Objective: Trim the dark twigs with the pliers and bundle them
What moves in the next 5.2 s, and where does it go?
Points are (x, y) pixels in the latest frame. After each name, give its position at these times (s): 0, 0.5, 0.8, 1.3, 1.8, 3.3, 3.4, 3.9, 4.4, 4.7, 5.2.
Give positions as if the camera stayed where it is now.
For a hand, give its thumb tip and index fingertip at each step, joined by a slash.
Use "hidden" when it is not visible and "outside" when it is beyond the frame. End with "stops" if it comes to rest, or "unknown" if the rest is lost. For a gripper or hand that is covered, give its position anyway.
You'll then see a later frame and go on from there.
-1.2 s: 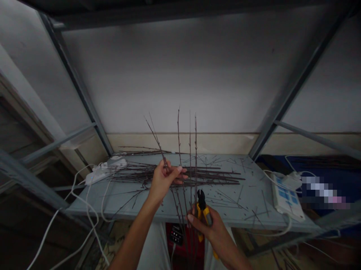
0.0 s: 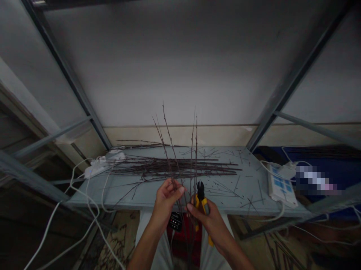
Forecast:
yellow-handled pliers: (202, 204) (213, 198) (212, 184) (208, 188) (213, 173) (211, 160) (215, 161) (220, 163) (215, 166) (211, 160) (210, 163)
small bunch of dark twigs: (183, 187) (184, 188) (187, 190) (186, 191) (185, 187) (191, 175) (190, 177) (189, 176) (188, 177) (193, 178) (190, 188)
left hand: (185, 191)/(179, 186) (189, 189)/(181, 186) (194, 193)/(184, 186) (194, 191)/(182, 187) (191, 190)/(181, 187) (196, 173)/(187, 178) (196, 173)/(188, 178) (195, 174)/(189, 181) (195, 173)/(184, 182) (198, 176)/(193, 179) (184, 184)/(185, 183)
right hand: (190, 203)/(192, 204) (207, 197)/(205, 190) (215, 187)/(204, 177) (211, 185)/(206, 186) (198, 176)/(200, 172) (202, 162)/(202, 160) (209, 164)/(207, 157) (225, 163)/(215, 160) (218, 166)/(217, 167) (198, 164)/(202, 165) (200, 167)/(202, 168)

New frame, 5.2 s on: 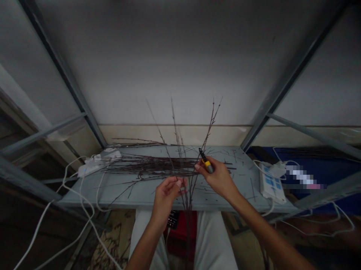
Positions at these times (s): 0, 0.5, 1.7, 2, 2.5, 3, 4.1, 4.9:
yellow-handled pliers: (206, 162) (211, 163) (213, 165) (212, 165) (213, 165) (214, 166) (214, 168) (206, 167)
small bunch of dark twigs: (187, 186) (189, 194) (186, 193) (186, 189) (187, 183) (187, 181) (188, 171) (191, 174)
left hand: (181, 183)/(182, 181) (189, 203)/(173, 192) (185, 199)/(172, 194) (185, 188)/(174, 188) (187, 181)/(176, 181) (187, 177)/(176, 179) (189, 167)/(181, 165) (192, 172)/(181, 170)
right hand: (197, 165)/(199, 166) (201, 166)/(204, 168) (203, 167)/(206, 168) (202, 167)/(205, 168) (204, 168)/(206, 168) (204, 168)/(207, 169) (209, 168)/(207, 161) (209, 169)/(199, 161)

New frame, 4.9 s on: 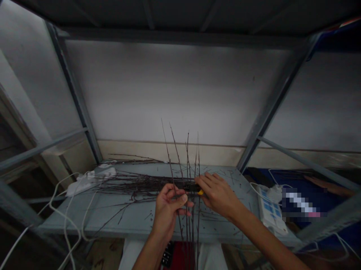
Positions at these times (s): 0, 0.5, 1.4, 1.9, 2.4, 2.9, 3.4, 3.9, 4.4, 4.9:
yellow-handled pliers: (202, 190) (208, 178) (202, 175) (205, 169) (212, 167) (209, 169) (215, 158) (215, 142) (217, 139) (220, 144)
small bunch of dark twigs: (187, 197) (180, 194) (183, 188) (189, 184) (185, 184) (185, 183) (184, 179) (188, 178) (191, 170) (187, 165)
left hand: (187, 195)/(177, 193) (185, 192)/(177, 190) (189, 191)/(185, 192) (194, 184)/(196, 183) (193, 180)/(193, 180) (192, 180)/(193, 182) (192, 178)/(192, 178) (193, 181)/(195, 184) (200, 166)/(195, 168) (197, 160)/(196, 159)
right hand: (206, 192)/(195, 183) (195, 178)/(196, 181) (191, 178)/(191, 178) (194, 170)/(195, 173) (216, 169)/(208, 161) (216, 169)/(211, 169) (201, 162)/(205, 163) (201, 146)/(201, 145) (202, 144)/(204, 145) (211, 146)/(212, 145)

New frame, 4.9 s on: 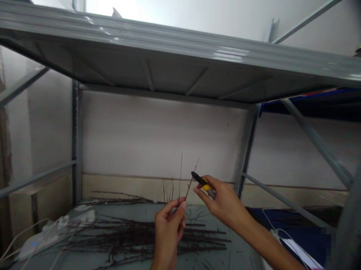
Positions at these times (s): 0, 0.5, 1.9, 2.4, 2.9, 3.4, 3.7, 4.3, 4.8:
yellow-handled pliers: (205, 186) (208, 190) (195, 189) (202, 190) (199, 200) (198, 207) (203, 213) (199, 223) (202, 213)
small bunch of dark twigs: (177, 208) (176, 214) (172, 222) (165, 227) (167, 218) (168, 225) (166, 229) (161, 234) (165, 221)
left hand: (186, 202)/(186, 200) (186, 206)/(187, 203) (182, 209)/(184, 204) (161, 209)/(162, 204) (175, 210)/(172, 204) (180, 216)/(185, 213) (183, 225)/(189, 215) (178, 227)/(185, 220) (173, 211)/(173, 205)
right hand: (198, 188)/(199, 186) (209, 194)/(209, 190) (187, 195)/(188, 198) (194, 193)/(194, 196) (195, 201)/(195, 200) (200, 210)/(199, 207) (204, 220)/(206, 216) (202, 227)/(203, 231) (189, 211)/(193, 226)

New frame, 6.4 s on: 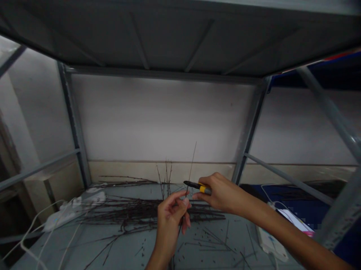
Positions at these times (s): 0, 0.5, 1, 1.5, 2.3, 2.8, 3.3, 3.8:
yellow-handled pliers: (202, 188) (200, 173) (187, 180) (188, 193) (201, 167) (203, 166) stops
small bunch of dark twigs: (177, 204) (171, 204) (191, 211) (179, 199) (185, 201) (186, 201) (185, 201) (184, 211)
left hand: (187, 199)/(188, 194) (179, 197)/(180, 192) (172, 206)/(175, 201) (176, 184)/(165, 195) (181, 191)/(170, 202) (181, 192)/(170, 203) (180, 192)/(170, 204) (178, 194)/(166, 208)
right hand: (196, 195)/(202, 195) (189, 178)/(194, 185) (178, 189)/(179, 187) (179, 201)/(178, 200) (200, 171)/(198, 167) (203, 170)/(201, 166) (198, 170)/(203, 172) (195, 167)/(202, 176)

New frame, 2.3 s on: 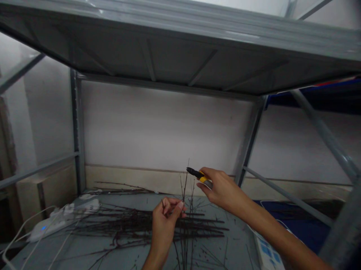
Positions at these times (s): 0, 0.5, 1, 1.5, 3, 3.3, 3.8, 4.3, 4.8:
yellow-handled pliers: (202, 178) (204, 178) (204, 178) (205, 180) (212, 226) (211, 229) (203, 227) (200, 224) (202, 228)
small bunch of dark twigs: (185, 214) (185, 214) (185, 214) (184, 225) (193, 248) (192, 244) (189, 242) (183, 240) (181, 245)
left hand: (181, 203)/(170, 215) (181, 204)/(169, 216) (180, 204)/(169, 216) (178, 207)/(166, 221) (156, 200)/(159, 199) (174, 205)/(169, 192) (179, 207)/(164, 188) (179, 210)/(176, 200) (171, 214)/(172, 212)
right hand: (201, 183)/(199, 179) (204, 183)/(202, 178) (199, 182)/(203, 184) (195, 178)/(203, 188) (196, 227)/(204, 228) (192, 229)/(202, 231) (185, 228)/(195, 228) (181, 226)/(187, 218) (197, 214)/(192, 224)

